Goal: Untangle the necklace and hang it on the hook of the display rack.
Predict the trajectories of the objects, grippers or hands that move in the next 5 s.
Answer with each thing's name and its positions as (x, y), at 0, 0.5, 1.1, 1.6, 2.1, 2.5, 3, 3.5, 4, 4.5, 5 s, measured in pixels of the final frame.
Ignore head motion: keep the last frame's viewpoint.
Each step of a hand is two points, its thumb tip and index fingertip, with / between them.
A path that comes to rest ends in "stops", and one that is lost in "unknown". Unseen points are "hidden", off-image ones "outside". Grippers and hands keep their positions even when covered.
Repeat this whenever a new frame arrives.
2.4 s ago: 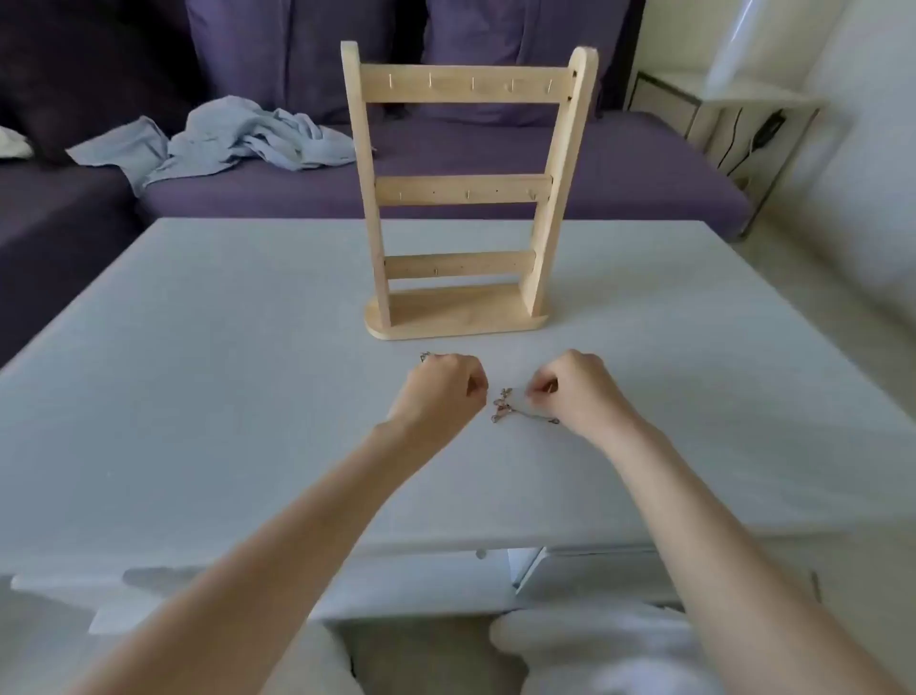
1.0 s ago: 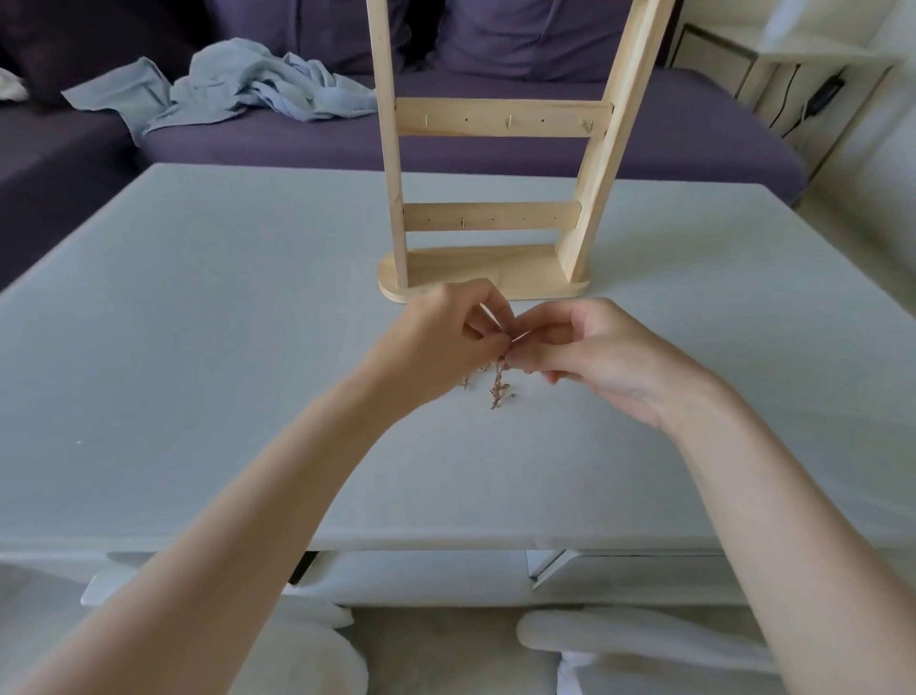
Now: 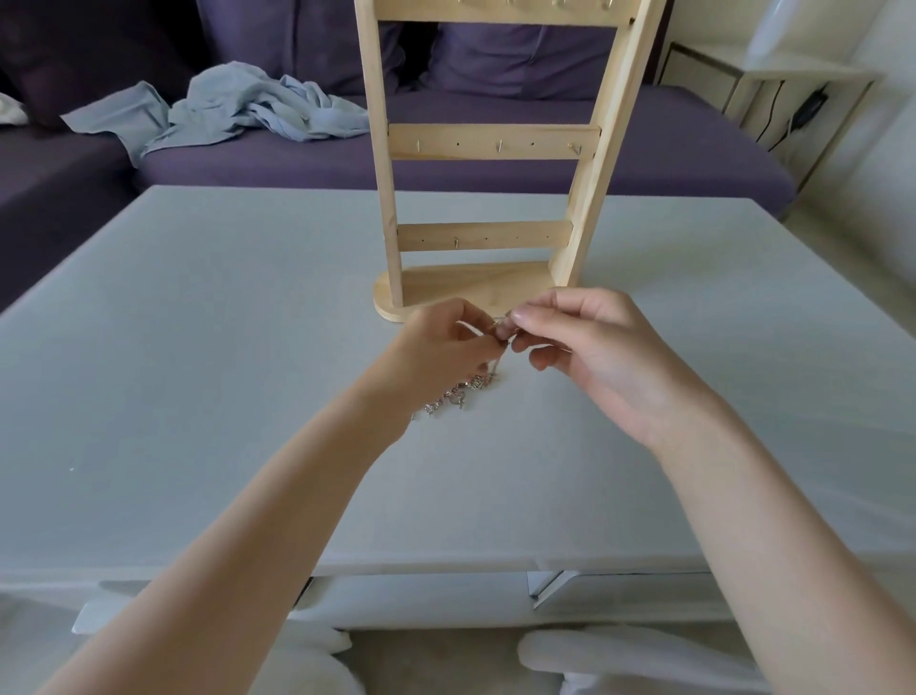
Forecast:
thin rose-gold necklace: (499, 344) (511, 319) (509, 337) (503, 337) (514, 361) (526, 379) (522, 385) (518, 384) (514, 365) (512, 367) (510, 379)
left hand: (503, 341)/(499, 340) (467, 326)/(485, 327) (508, 320)/(519, 336) (505, 320)/(514, 328) (520, 331)/(529, 315) (535, 357)/(534, 326) (534, 349)/(514, 315) (536, 345)/(503, 294) (526, 316)/(497, 280) (525, 324)/(497, 277) (529, 333)/(503, 281)
right hand: (510, 319)/(503, 329) (546, 315)/(538, 328) (527, 318)/(521, 324) (515, 327)/(511, 337) (528, 340)/(524, 350) (529, 349)/(531, 366) (528, 341)/(532, 357) (525, 339)/(524, 358) (518, 315)/(531, 333) (518, 326)/(532, 331) (527, 328)/(527, 339)

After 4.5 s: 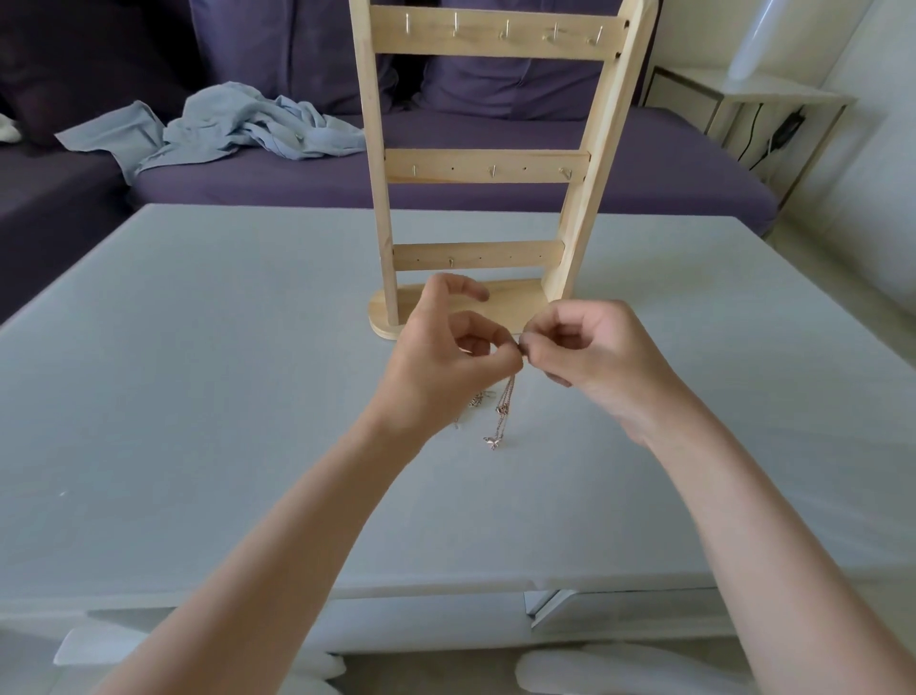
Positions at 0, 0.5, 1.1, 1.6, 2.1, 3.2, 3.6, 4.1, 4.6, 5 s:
thin rose-gold necklace: (508, 387) (507, 399) (524, 363) (523, 382) (533, 360) (504, 368) (508, 375) (505, 408) (503, 415) (504, 386)
left hand: (521, 344)/(493, 299) (525, 353)/(499, 304) (534, 333)/(507, 274) (532, 345)/(516, 289) (523, 319)/(501, 284) (511, 331)/(490, 299) (517, 335)/(482, 306) (515, 373)/(493, 338) (513, 386)/(503, 353) (500, 357)/(487, 332)
right hand: (514, 346)/(528, 352) (523, 349)/(523, 359) (533, 318)/(534, 340) (528, 340)/(527, 358) (527, 329)/(547, 345) (522, 335)/(516, 340) (516, 343)/(514, 334) (510, 386)/(518, 392) (511, 391)/(526, 389) (518, 353)/(533, 333)

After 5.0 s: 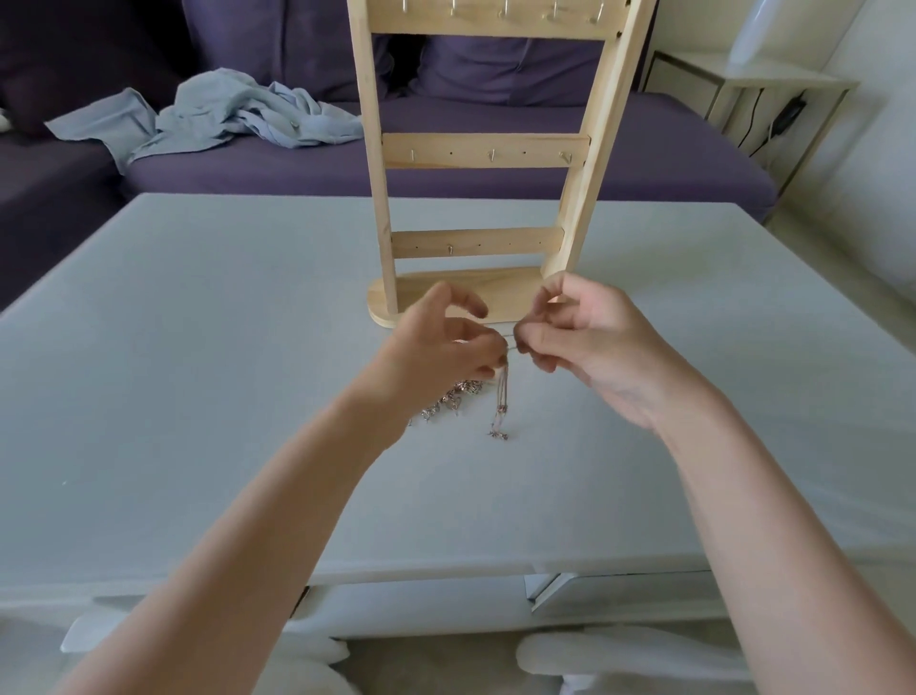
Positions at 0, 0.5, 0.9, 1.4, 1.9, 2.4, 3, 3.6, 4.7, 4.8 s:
thin rose-gold necklace: (504, 373) (491, 377) (496, 378) (498, 375) (514, 362) (490, 379) (529, 305) (498, 346) (513, 369) (517, 369)
left hand: (499, 343)/(486, 318) (494, 334)/(470, 310) (491, 338)/(473, 318) (493, 344)/(473, 319) (482, 310)/(469, 297) (481, 321)/(490, 308) (486, 340)/(500, 363) (438, 309)/(455, 326) (471, 357)/(475, 366) (470, 351)/(469, 361)
right hand: (518, 339)/(533, 318) (493, 343)/(495, 312) (500, 349)/(511, 310) (506, 349)/(521, 314) (514, 350)/(503, 358) (491, 339)/(484, 349) (558, 281)/(558, 293) (536, 358)/(528, 369) (517, 362)/(515, 367) (517, 360)/(516, 366)

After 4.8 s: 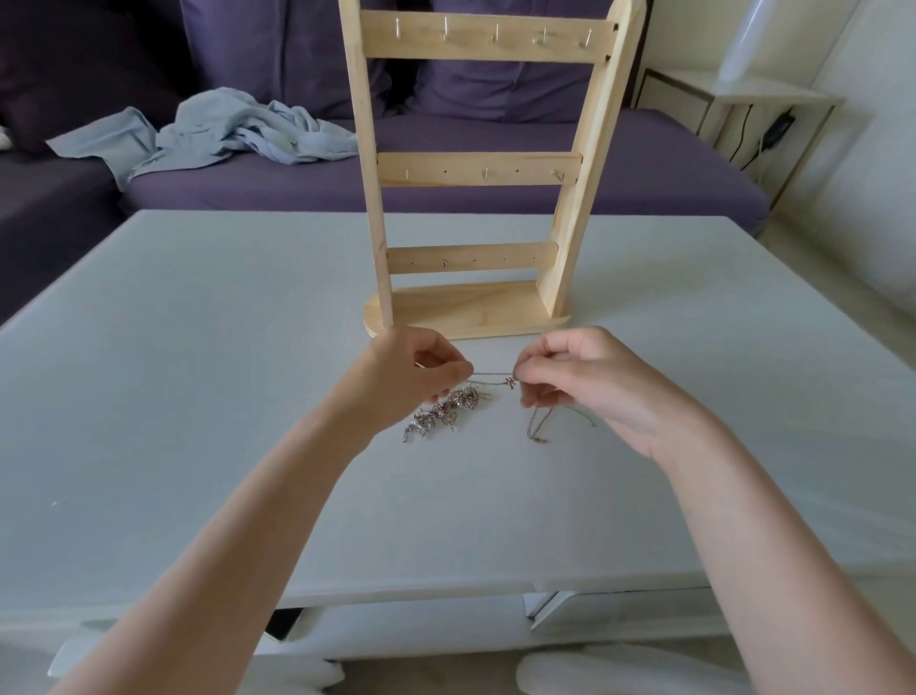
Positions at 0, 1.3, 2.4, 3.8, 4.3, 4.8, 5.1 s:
thin rose-gold necklace: (512, 384) (511, 341) (476, 328) (405, 272) (402, 113) (404, 108) (397, 128)
left hand: (466, 367)/(465, 376) (450, 329)/(456, 314) (451, 324)/(463, 354) (391, 265)/(408, 285) (352, 96)/(381, 109) (358, 111)/(382, 117) (372, 140)/(396, 149)
right hand: (513, 376)/(512, 381) (518, 338)/(515, 351) (514, 322)/(499, 325) (421, 260)/(418, 263) (389, 37)/(387, 55) outside/(422, 22) (439, 75)/(436, 36)

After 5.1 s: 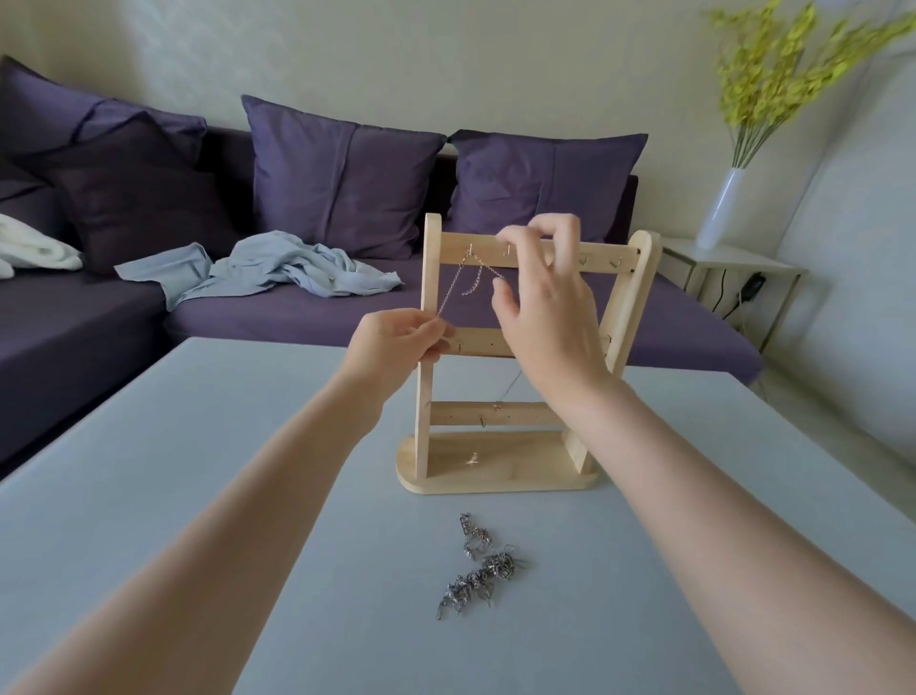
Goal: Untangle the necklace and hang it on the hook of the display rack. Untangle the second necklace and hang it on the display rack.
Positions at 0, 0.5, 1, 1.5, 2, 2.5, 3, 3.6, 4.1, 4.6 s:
thin rose-gold necklace: (469, 330) (459, 351) (456, 366) (450, 376) (468, 365) stops
thin silver pendant necklace: (474, 536) (474, 536) (474, 536) (474, 536) (474, 536) (474, 536) (485, 520) (530, 541) (534, 539) (520, 543)
left hand: (435, 322)/(456, 332) (429, 378)/(444, 387) (427, 436)/(441, 449) (433, 455)/(438, 474) (422, 467)/(427, 479) (444, 556)/(456, 548) (460, 497)/(490, 486) (520, 535)/(534, 509) (528, 526)/(538, 528) (516, 533)/(515, 540)
right hand: (500, 282)/(500, 257) (484, 362)/(482, 385) (469, 423)/(483, 447) (464, 460)/(466, 478) (472, 471)/(472, 472) (485, 531)/(481, 525) (478, 490)/(478, 498) (531, 531)/(526, 520) (528, 521)/(531, 503) (518, 531)/(520, 507)

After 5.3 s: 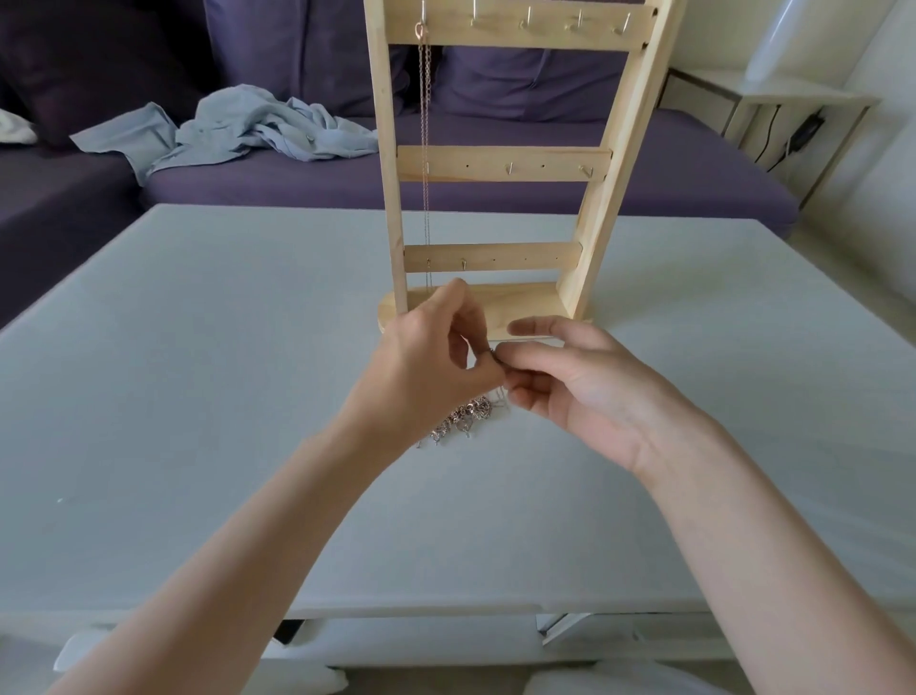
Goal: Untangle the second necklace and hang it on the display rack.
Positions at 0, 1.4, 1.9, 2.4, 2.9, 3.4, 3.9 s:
thin silver pendant necklace: (501, 378) (512, 368) (496, 364) (494, 352) (508, 337) (512, 357) (497, 346)
left hand: (501, 360)/(480, 340) (503, 350)/(505, 358) (486, 348)/(486, 338) (484, 331)/(487, 332) (482, 331)/(499, 322) (513, 335)/(515, 330) (492, 300)/(477, 290)
right hand: (488, 354)/(498, 326) (508, 350)/(515, 315) (505, 359)/(489, 358) (498, 314)/(512, 331) (525, 321)/(524, 325) (516, 334)/(513, 348) (503, 350)/(496, 354)

